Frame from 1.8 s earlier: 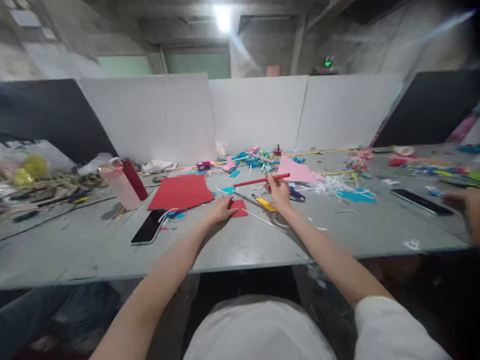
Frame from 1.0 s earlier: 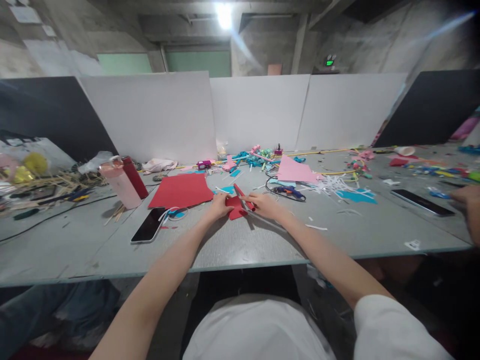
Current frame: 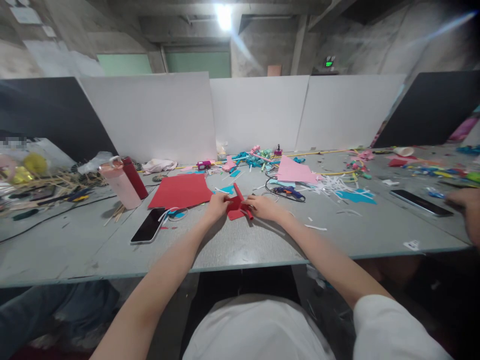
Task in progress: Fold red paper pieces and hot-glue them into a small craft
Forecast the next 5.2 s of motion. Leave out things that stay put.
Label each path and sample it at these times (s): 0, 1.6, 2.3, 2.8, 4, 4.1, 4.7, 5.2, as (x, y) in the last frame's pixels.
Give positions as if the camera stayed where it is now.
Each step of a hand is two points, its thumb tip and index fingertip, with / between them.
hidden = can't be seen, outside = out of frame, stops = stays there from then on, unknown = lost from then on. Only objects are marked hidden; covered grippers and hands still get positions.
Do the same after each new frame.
small red paper rectangle: (236, 203) (238, 195) (242, 190) (243, 190) (235, 197) (235, 196) (243, 185) (237, 187)
white tape strip: hidden hidden hidden hidden (280, 208) (279, 193) (244, 182) (237, 190)
left hand: (231, 202)/(231, 204) (229, 184)/(231, 185) (240, 195)/(239, 195) (240, 193)/(237, 197) (230, 195)/(232, 193) (230, 196)/(233, 193) (240, 185)/(242, 188) (232, 185)/(235, 190)
right hand: (251, 208)/(241, 205) (245, 201)/(238, 197) (248, 191)/(246, 196) (248, 191)/(248, 195) (283, 210)/(286, 213) (284, 196)/(287, 202) (251, 180)/(247, 181) (248, 189)/(245, 187)

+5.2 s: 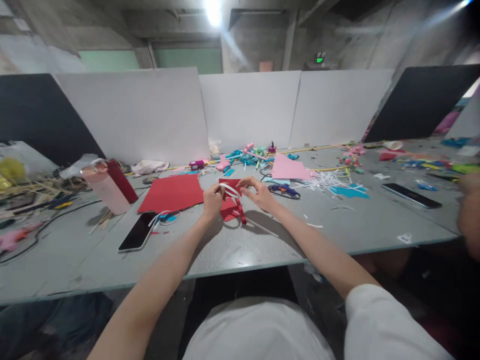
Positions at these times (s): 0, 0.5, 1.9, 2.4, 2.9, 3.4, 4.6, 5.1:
small red paper rectangle: (230, 187) (231, 197) (233, 197) (234, 199) (236, 199) stops
left hand: (226, 185)/(229, 189) (228, 184)/(230, 190) (232, 192)/(236, 190) (232, 195)/(238, 193) stops
right hand: (241, 189)/(239, 186) (235, 197)/(233, 197) (237, 193)/(237, 200) (237, 194)/(238, 199) (238, 192)/(239, 189) (239, 192)/(238, 190) stops

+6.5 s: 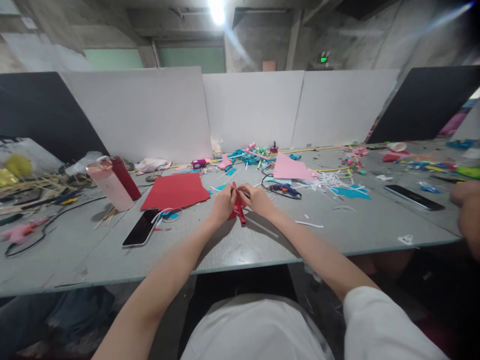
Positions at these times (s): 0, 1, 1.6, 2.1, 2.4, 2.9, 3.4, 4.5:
small red paper rectangle: (237, 198) (233, 194) (234, 194) (234, 194) (234, 194) (235, 194) (236, 200) (231, 211)
left hand: (235, 191)/(236, 194) (222, 183)/(224, 185) (223, 182)/(225, 184) (223, 182)/(225, 184) (223, 182)/(225, 184) (223, 182)/(225, 186) (237, 191)/(237, 193) unknown
right hand: (239, 193)/(237, 190) (244, 187)/(244, 186) (246, 188)/(243, 187) (246, 187)/(243, 188) (247, 187)/(244, 188) (248, 188)/(245, 189) (247, 192)/(243, 192) (243, 201)/(241, 202)

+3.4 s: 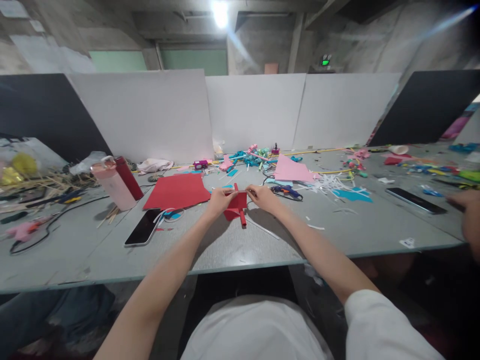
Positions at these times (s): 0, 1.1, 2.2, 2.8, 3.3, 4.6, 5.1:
small red paper rectangle: (237, 201) (233, 212) (236, 214) (234, 211) (235, 210) (235, 206) (234, 205)
right hand: (248, 193)/(245, 193) (244, 202)/(242, 203) (245, 201)/(242, 200) (244, 200)/(241, 197) (245, 200)/(242, 200) (244, 192)/(241, 193) (245, 191)/(244, 187)

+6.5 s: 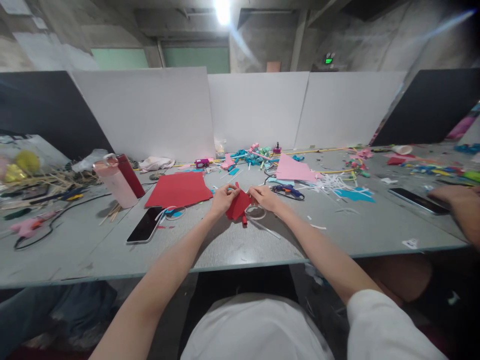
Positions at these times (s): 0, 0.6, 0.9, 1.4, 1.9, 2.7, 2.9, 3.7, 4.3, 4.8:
small red paper rectangle: (239, 204) (244, 201) (245, 200) (245, 196) (242, 201) (244, 192) (242, 188) stops
right hand: (247, 192)/(251, 202) (248, 188)/(249, 191) (246, 189)/(247, 195) (249, 184)/(255, 194) (242, 210)/(236, 193) (244, 196)/(244, 189) (245, 187)/(247, 184) (248, 182)/(248, 183) (247, 183)/(248, 186) (245, 185)/(246, 187)

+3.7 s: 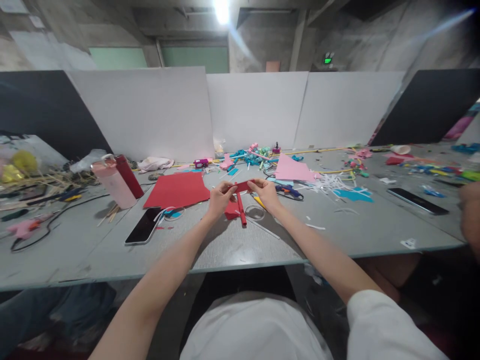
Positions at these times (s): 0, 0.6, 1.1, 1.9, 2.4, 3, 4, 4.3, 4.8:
left hand: (238, 185)/(234, 188) (240, 187)/(240, 192) (239, 186)/(238, 191) (245, 189)/(242, 195) (246, 196)/(244, 202) stops
right hand: (247, 182)/(247, 183) (246, 183)/(247, 186) (244, 185)/(245, 187) (245, 184)/(252, 196) (247, 182)/(252, 195) (250, 181)/(257, 194) (242, 187)/(250, 197) (246, 182)/(253, 194) (259, 174)/(259, 184)

